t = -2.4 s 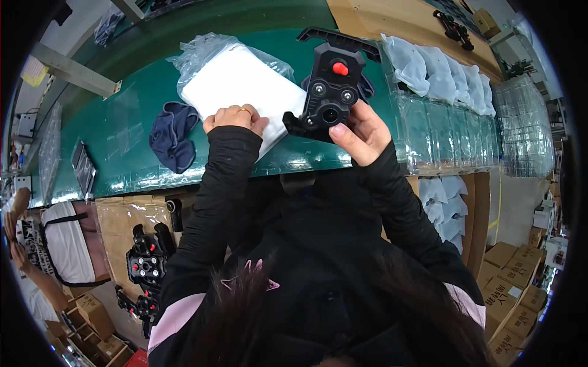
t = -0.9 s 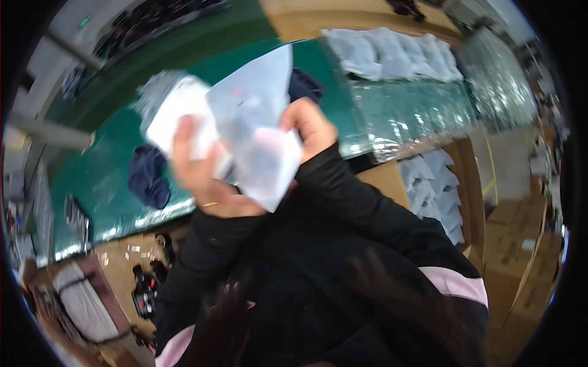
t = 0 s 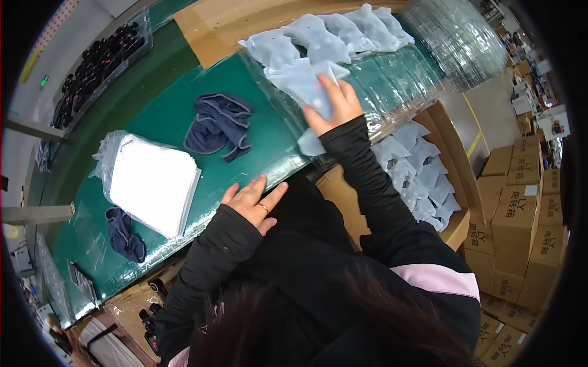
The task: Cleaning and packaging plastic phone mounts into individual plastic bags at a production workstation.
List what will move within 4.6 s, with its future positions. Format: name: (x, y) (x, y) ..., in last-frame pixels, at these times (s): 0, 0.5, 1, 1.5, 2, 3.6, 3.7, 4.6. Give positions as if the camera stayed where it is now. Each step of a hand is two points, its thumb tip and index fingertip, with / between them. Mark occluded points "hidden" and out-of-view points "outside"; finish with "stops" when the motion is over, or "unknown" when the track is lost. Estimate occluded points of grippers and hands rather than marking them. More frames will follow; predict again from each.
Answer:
black phone mount with red button: (308, 92) (296, 75) (289, 88) (292, 95) stops
translucent white bag: (308, 92) (296, 75) (289, 88) (292, 95) stops
black phone mount with red button: hidden (91, 228) (91, 228) (94, 223) (149, 218) (139, 218) (138, 218) (126, 221)
left hand: (273, 223)/(287, 187) (258, 244)/(259, 211) (76, 230)/(68, 215) (83, 230)/(80, 205) (112, 205)/(138, 191) (120, 224)/(139, 206) (118, 225)/(136, 207) (107, 202)/(123, 183)
right hand: (310, 109)/(325, 77) (297, 76)/(301, 54) (305, 99)/(314, 71) (187, 218)/(157, 178) (179, 277)/(162, 264) (167, 266)/(158, 245) (167, 267)/(158, 246) (183, 291)/(167, 280)

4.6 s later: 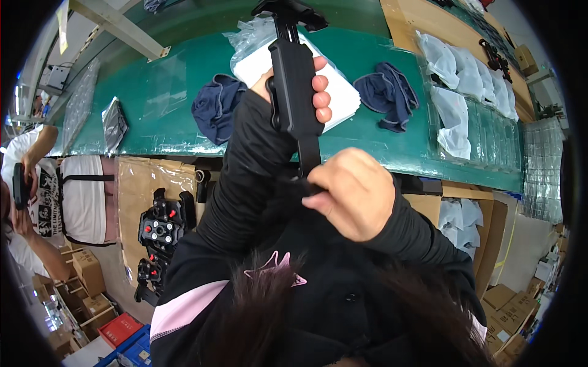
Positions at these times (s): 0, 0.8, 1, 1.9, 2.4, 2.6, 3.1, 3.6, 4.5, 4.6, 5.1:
black phone mount with red button: (296, 92) (321, 109) (314, 99) (314, 96) (310, 88) (310, 82) (317, 75) (324, 97) (337, 171) (341, 182) (341, 183)
dark blue cloth: (388, 95) (388, 95) (388, 95) (388, 95) (388, 95) (388, 95) (399, 97) (411, 79) (414, 124) (390, 115) (384, 106)
left hand: (289, 59)/(324, 61) (277, 55)/(350, 78) (275, 54)/(339, 71) (259, 42)/(355, 40) (277, 50)/(342, 58) (281, 61)/(338, 71) (274, 55)/(317, 57) (285, 67)/(323, 79) (319, 151)/(355, 143) (333, 162)/(361, 164) (324, 191)/(357, 173)
right hand: (312, 200)/(320, 178) (353, 100)/(351, 67) (333, 146)/(351, 79) (335, 143)/(330, 147) (374, 121)/(333, 121) (387, 107)/(347, 97) (410, 89)/(412, 83) (437, 90)/(418, 71) (443, 101)/(407, 102) (420, 102)/(392, 106) (395, 99)/(389, 111)

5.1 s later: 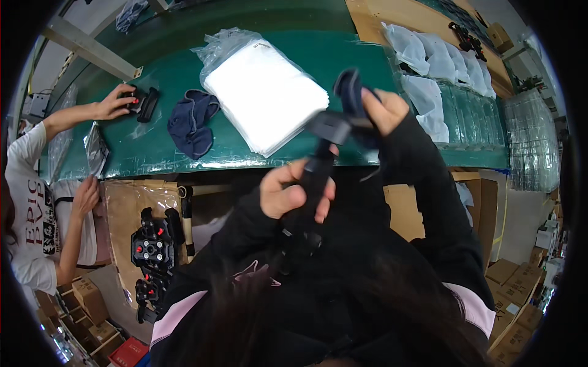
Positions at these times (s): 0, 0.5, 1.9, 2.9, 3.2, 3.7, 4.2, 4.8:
black phone mount with red button: (314, 183) (293, 147) (342, 122) (355, 106) (364, 113) (375, 104) (464, 80) (449, 108)
translucent white bag: hidden hidden (262, 91) (355, 68) (364, 107) (378, 103) (464, 80) (449, 108)
dark blue cloth: (354, 101) (374, 94) stops
left hand: (294, 193)/(328, 171) (321, 186)/(261, 140) (276, 116)/(266, 114) (301, 114)/(297, 112) (384, 156)/(341, 104) (366, 141)/(377, 99) (319, 119)/(341, 105) (144, 66)/(128, 57)
right hand: (360, 93)/(357, 105) (306, 189)/(307, 130) (349, 145)/(356, 113) (351, 136)/(401, 85) (372, 131)/(394, 139) (419, 141)/(430, 145) (456, 99)/(475, 85) (447, 116)/(459, 104)

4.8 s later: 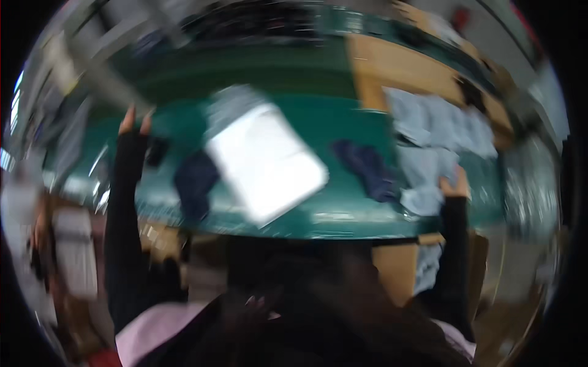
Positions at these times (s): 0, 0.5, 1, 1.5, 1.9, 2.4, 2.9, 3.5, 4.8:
black phone mount with red button: hidden (470, 86) (462, 83) (423, 80) (456, 95) (456, 95) (456, 95) (456, 95) (107, 191)
black phone mount with red button: hidden (477, 95) (477, 95) (477, 95) (456, 73) (429, 63) (384, 44) (176, 172) (99, 150)
left hand: (147, 116)/(133, 102) (263, 204)/(233, 178) (219, 209)/(208, 191) (246, 218)/(230, 189) (260, 214)/(242, 182) (283, 207)/(264, 177) (274, 206)/(252, 180) (188, 163)/(186, 148) (183, 194)/(191, 171)
right hand: (442, 178)/(455, 164) (477, 115)/(479, 114) (461, 93)/(475, 87) (433, 89)/(436, 79) (447, 89)/(455, 86) (408, 111)/(413, 95) (377, 74)/(384, 56) (277, 142)/(247, 103) (200, 145)/(154, 132)

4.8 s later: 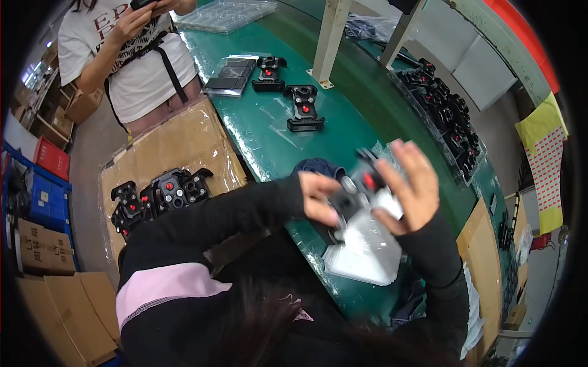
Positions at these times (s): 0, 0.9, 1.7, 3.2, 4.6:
dark blue cloth: (410, 307) (410, 307) (410, 307) (354, 336) (343, 309)
black phone mount with red button: (354, 195) (284, 131) stops
black phone mount with red button: (304, 107) (297, 96) (384, 267) (366, 277) hidden
left hand: (337, 219)/(348, 201) (296, 109)/(299, 95) (396, 233)/(394, 242) (378, 244)/(386, 281) (381, 321)/(392, 311)
right hand: (388, 207)/(385, 165) (369, 332)/(381, 319) (349, 313)/(377, 311) (350, 356)/(367, 340) (372, 333)/(386, 329)

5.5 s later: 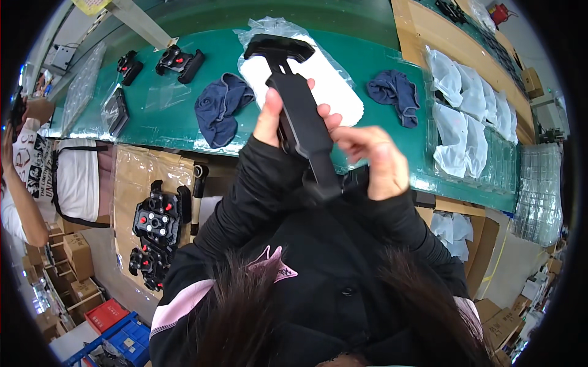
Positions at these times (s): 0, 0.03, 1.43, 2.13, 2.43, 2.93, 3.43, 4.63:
black phone mount with red button: (299, 115) (296, 113) (392, 131) (367, 128) (258, 135) (228, 142) (231, 153) (388, 125)
clear plastic film: (168, 95) (168, 95) (168, 95) (162, 72) (164, 87) (172, 52) (90, 97) hidden
left hand: (269, 95)/(309, 91) (262, 90)/(304, 88) (180, 85)/(142, 83) (186, 85)/(178, 84) (181, 89)/(161, 84) (191, 75)/(181, 73) (110, 94)/(109, 92) (231, 132)/(225, 118)
right hand: (373, 137)/(343, 137) (385, 142)/(356, 127) (397, 159)/(397, 138) (370, 161)/(373, 137) (278, 168)/(274, 140) (244, 169)/(240, 148) (246, 175)/(244, 153) (418, 127)/(385, 127)

